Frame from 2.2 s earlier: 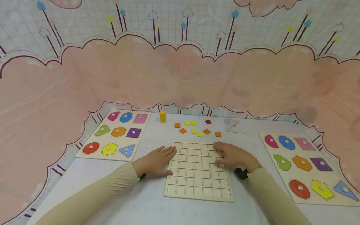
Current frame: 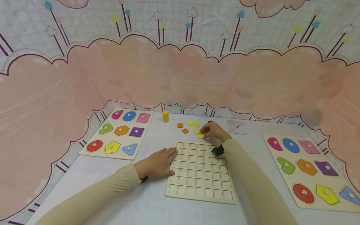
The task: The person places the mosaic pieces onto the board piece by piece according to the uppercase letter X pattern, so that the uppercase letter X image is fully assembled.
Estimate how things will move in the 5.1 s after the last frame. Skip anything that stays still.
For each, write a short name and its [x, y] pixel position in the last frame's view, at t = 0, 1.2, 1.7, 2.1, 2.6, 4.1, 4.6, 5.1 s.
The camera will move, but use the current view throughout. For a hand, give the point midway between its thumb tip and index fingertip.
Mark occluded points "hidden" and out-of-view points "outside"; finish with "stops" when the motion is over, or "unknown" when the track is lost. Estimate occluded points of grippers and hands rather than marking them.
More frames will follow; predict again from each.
yellow square mosaic tile: [201, 136] [201, 136] [201, 136] [199, 134] [199, 140] [186, 151] stops
right hand: [198, 135] [199, 137] [198, 137] [197, 135] [195, 141] [184, 151] [184, 151] [193, 142]

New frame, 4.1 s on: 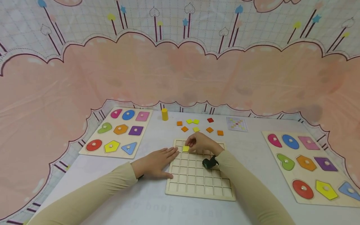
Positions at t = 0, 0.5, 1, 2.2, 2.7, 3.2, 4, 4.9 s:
yellow square mosaic tile: [196, 129] [196, 129] [196, 129] [196, 129] [195, 131] [196, 131] [195, 133] [192, 154]
right hand: [183, 149] [184, 149] [192, 140] [193, 128] [193, 131] [193, 131] [192, 134] [189, 156]

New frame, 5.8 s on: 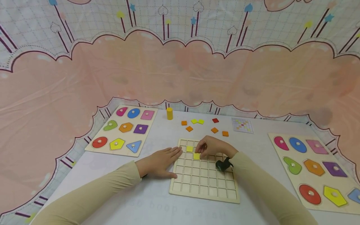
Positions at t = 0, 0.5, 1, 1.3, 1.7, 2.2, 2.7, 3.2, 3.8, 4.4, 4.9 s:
red square mosaic tile: [215, 120] [215, 120] [215, 120] [215, 120] [215, 120] [215, 120] [215, 121] [213, 121] [205, 127] [200, 130] [199, 130]
right hand: [193, 155] [190, 150] [189, 150] [191, 147] [200, 139] [211, 122] [212, 120] [210, 121] [203, 126] [198, 129] [197, 131]

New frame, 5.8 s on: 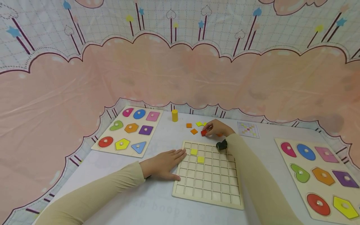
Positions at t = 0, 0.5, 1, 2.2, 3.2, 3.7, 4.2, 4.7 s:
red square mosaic tile: [204, 133] [205, 128] [208, 125] [209, 162] [208, 168] stops
right hand: [201, 133] [201, 129] [205, 127] [206, 163] [206, 167] [206, 167] [216, 152] [225, 136]

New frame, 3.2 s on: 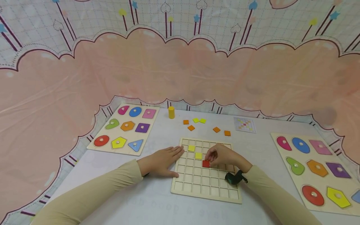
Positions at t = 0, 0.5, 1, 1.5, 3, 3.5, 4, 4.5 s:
right hand: [204, 163] [204, 163] [213, 148] [222, 132] [224, 134] [221, 135] [219, 134] [223, 133]

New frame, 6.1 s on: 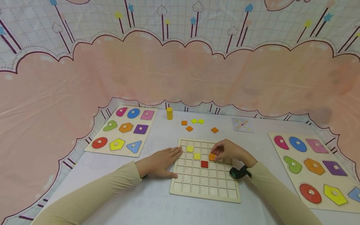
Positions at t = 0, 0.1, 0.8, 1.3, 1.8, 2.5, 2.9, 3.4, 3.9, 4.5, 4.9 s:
orange square mosaic tile: [214, 130] [214, 130] [214, 130] [214, 130] [214, 130] [214, 130] [214, 131] [214, 132] [215, 132] [217, 137] [219, 145]
right hand: [209, 157] [209, 158] [211, 150] [213, 131] [214, 125] [211, 128] [210, 130] [211, 133] [212, 133] [213, 139] [216, 147]

